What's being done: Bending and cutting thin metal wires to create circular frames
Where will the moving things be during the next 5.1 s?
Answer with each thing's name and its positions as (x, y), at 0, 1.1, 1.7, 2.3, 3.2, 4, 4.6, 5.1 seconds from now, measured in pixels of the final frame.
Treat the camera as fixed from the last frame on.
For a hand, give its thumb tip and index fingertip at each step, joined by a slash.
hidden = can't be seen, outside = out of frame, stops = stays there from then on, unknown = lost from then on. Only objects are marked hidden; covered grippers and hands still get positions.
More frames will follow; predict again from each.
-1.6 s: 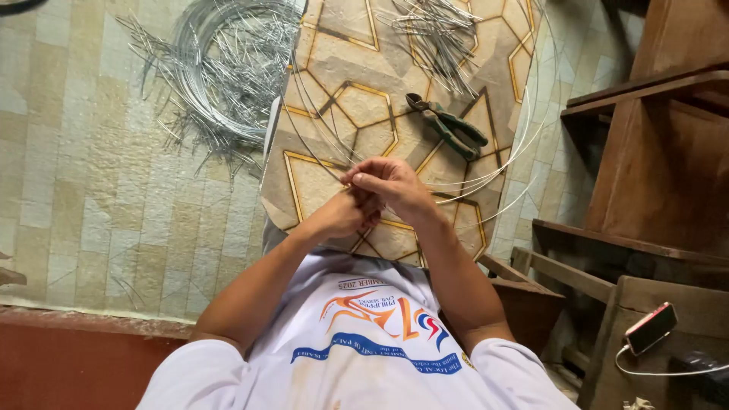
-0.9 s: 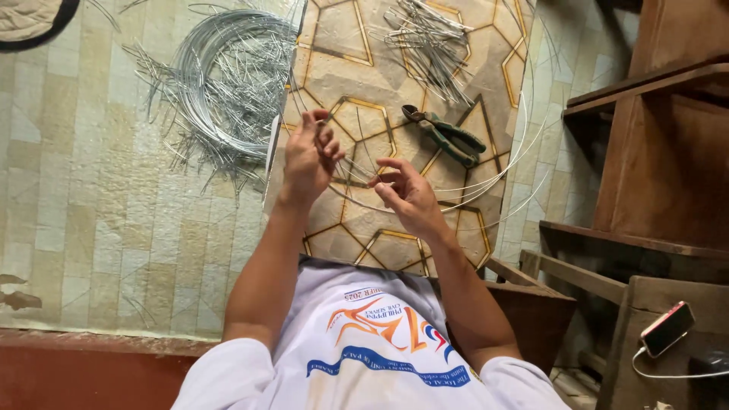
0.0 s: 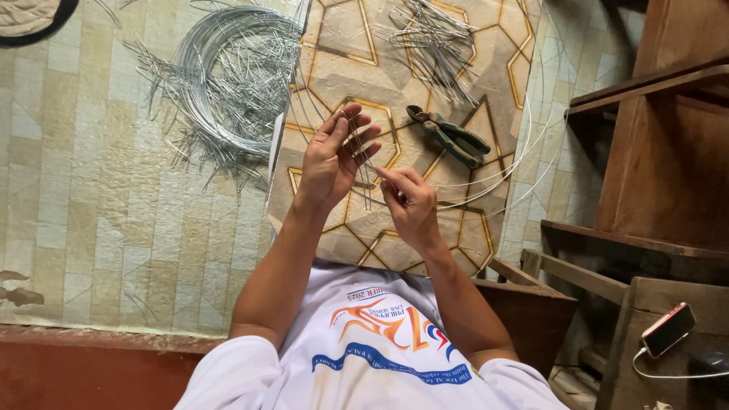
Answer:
small bunch of short wires: (361, 154) (361, 161) (362, 155) (353, 165) (358, 169) (395, 46) (379, 69) (379, 69)
single short wire piece: hidden hidden hidden hidden (385, 186) (393, 201) (409, 167) (403, 167)
left hand: (343, 120)/(358, 106) (344, 128)/(356, 112) (343, 133)/(363, 130) (311, 117)/(326, 124) (328, 148)/(341, 158) (407, 64)/(419, 55) (402, 197)/(406, 189) (409, 181)/(411, 180)
right hand: (382, 181)/(375, 168) (379, 189)/(372, 175) (377, 188)/(374, 176) (389, 193)/(387, 183) (389, 191)/(383, 190) (392, 204)/(387, 205) (407, 194)/(404, 189) (406, 213)/(405, 230)

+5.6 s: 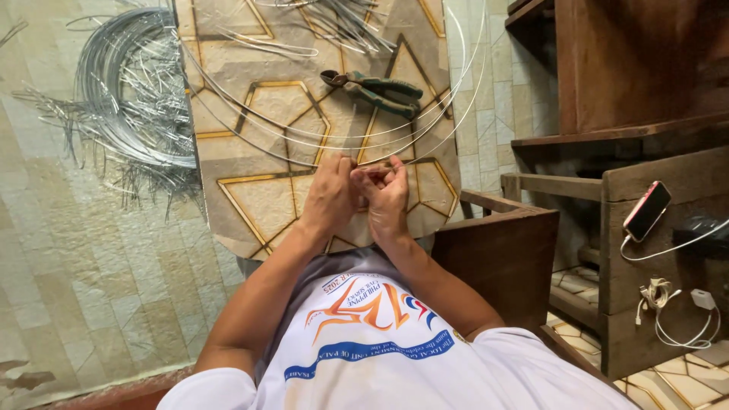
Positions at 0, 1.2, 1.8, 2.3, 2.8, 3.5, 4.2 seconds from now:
long looped silver wire: (347, 155) (347, 153) (355, 152) (371, 142) (365, 139) (387, 182) (382, 158)
single short wire piece: (364, 166) (364, 164) (366, 163) (388, 168) (391, 162) (448, 109) (384, 137)
left hand: (358, 175)/(354, 168) (362, 178)/(357, 176) (364, 180)/(358, 177) (363, 129)/(363, 112) (373, 138)/(374, 132) (368, 197)/(373, 192) (368, 161)/(369, 137)
right hand: (353, 169)/(390, 156) (365, 161)/(377, 160) (368, 161)/(378, 161) (379, 163)/(387, 163) (385, 160)/(392, 159) (439, 106)/(445, 97) (391, 132)/(390, 129)

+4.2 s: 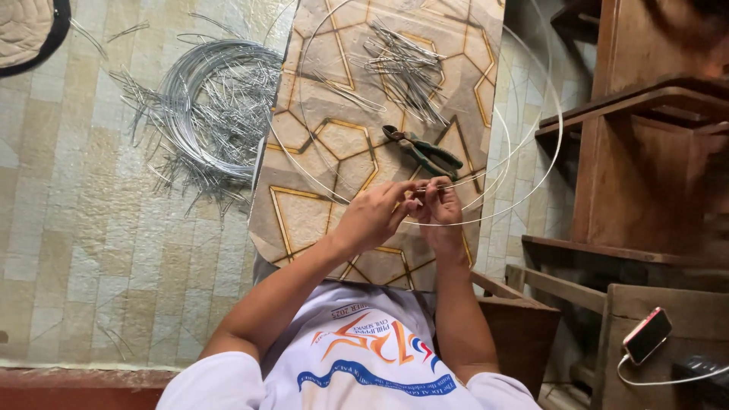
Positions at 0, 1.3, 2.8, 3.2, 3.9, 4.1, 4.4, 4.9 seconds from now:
long looped silver wire: (421, 206) (390, 195) (397, 193) (395, 198) (396, 212) (397, 208) (391, 201) (391, 201)
single short wire piece: (428, 189) (390, 196) (393, 190) (391, 197) (397, 211) (397, 203) (395, 190) (396, 186)
left hand: (413, 203)/(419, 184) (368, 197)/(369, 183) (388, 191)/(381, 188) (386, 202)/(382, 199) (391, 223)/(389, 222) (390, 209)/(390, 208) (388, 194)/(384, 195) (382, 192)/(375, 195)
right hand: (433, 188)/(431, 186) (417, 190)/(413, 193) (538, 191)/(519, 201) (543, 163)/(523, 167) (484, 134)/(487, 131) (486, 138)/(502, 128) (408, 168)/(427, 142) (412, 166)/(430, 141)

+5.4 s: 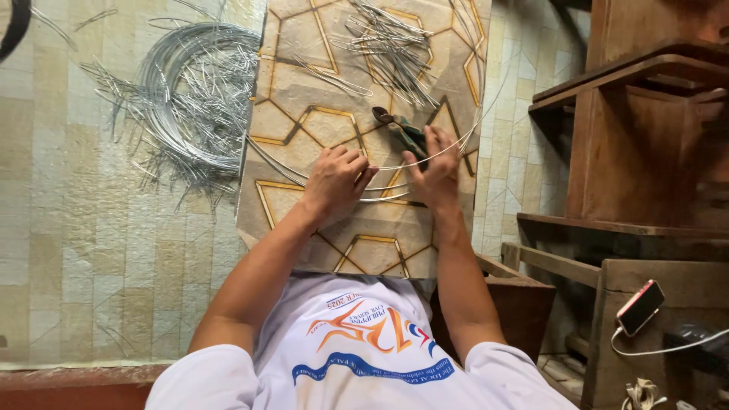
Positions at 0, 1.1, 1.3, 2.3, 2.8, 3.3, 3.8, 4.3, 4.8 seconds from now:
green-handled cutting pliers: (404, 133) (413, 132) (413, 132) (398, 126) (423, 185) (406, 194) (409, 190) stops
single short wire piece: (382, 169) (382, 162) hidden hidden hidden (370, 154) stops
left hand: (375, 169)/(363, 175) (373, 163)/(359, 170) (376, 161)/(359, 168) (373, 165)/(365, 159) (359, 157)/(346, 162) stops
right hand: (405, 154)/(425, 128) (325, 365)/(279, 374) (329, 372)/(273, 396) (403, 146)/(418, 117) (427, 194)/(429, 192) (407, 207)/(409, 207) (407, 204)/(409, 202) (410, 206)/(414, 204) (409, 205)/(415, 204)

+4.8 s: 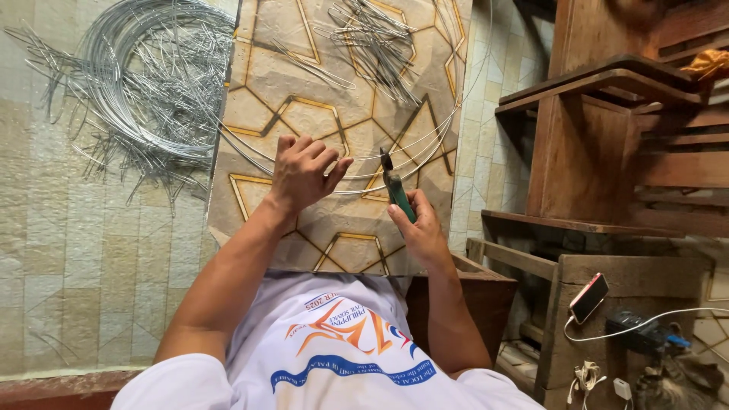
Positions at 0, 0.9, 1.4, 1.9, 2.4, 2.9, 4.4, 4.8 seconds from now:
green-handled cutting pliers: (394, 188) (392, 195) (396, 203) (394, 202) (388, 208) (403, 204) (368, 233) (368, 233)
long looped silver wire: (361, 174) (363, 177) (376, 176) (366, 177) (359, 172) (362, 171) (350, 179) (370, 179)
left hand: (348, 157)/(331, 164) (350, 168)/(335, 171) (406, 170)/(397, 159) (401, 165)/(396, 164) (390, 156)/(391, 150) (417, 119)/(418, 114) (360, 182)/(357, 181) (371, 174)/(375, 171)
right hand: (392, 206)/(398, 205) (373, 221)/(386, 214) (374, 215)/(386, 211) (377, 213)/(387, 214) (380, 232)/(383, 229) (393, 223)/(395, 225) (335, 118)/(343, 119) (434, 111)/(476, 80)

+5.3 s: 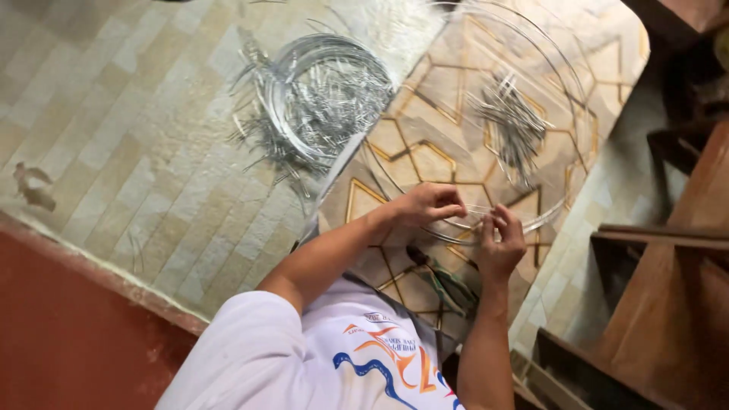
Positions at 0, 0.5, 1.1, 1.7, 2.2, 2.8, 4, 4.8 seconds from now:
long looped silver wire: (473, 223) (476, 222) (485, 240) (484, 239) (461, 227) (444, 217) (443, 217) (467, 229)
left hand: (463, 213)/(464, 212) (465, 219)/(464, 215) (460, 254)/(465, 245) (457, 241)/(459, 237) (460, 202)/(465, 200) (455, 186)/(467, 178) (454, 179)/(463, 183) (465, 190)/(471, 193)
right hand: (487, 216)/(499, 205) (506, 211)/(513, 208) (533, 227)/(536, 222) (514, 226)/(519, 223) (511, 207)/(513, 205) (464, 190)/(465, 186) (459, 199)/(459, 187) (467, 210)/(463, 208)

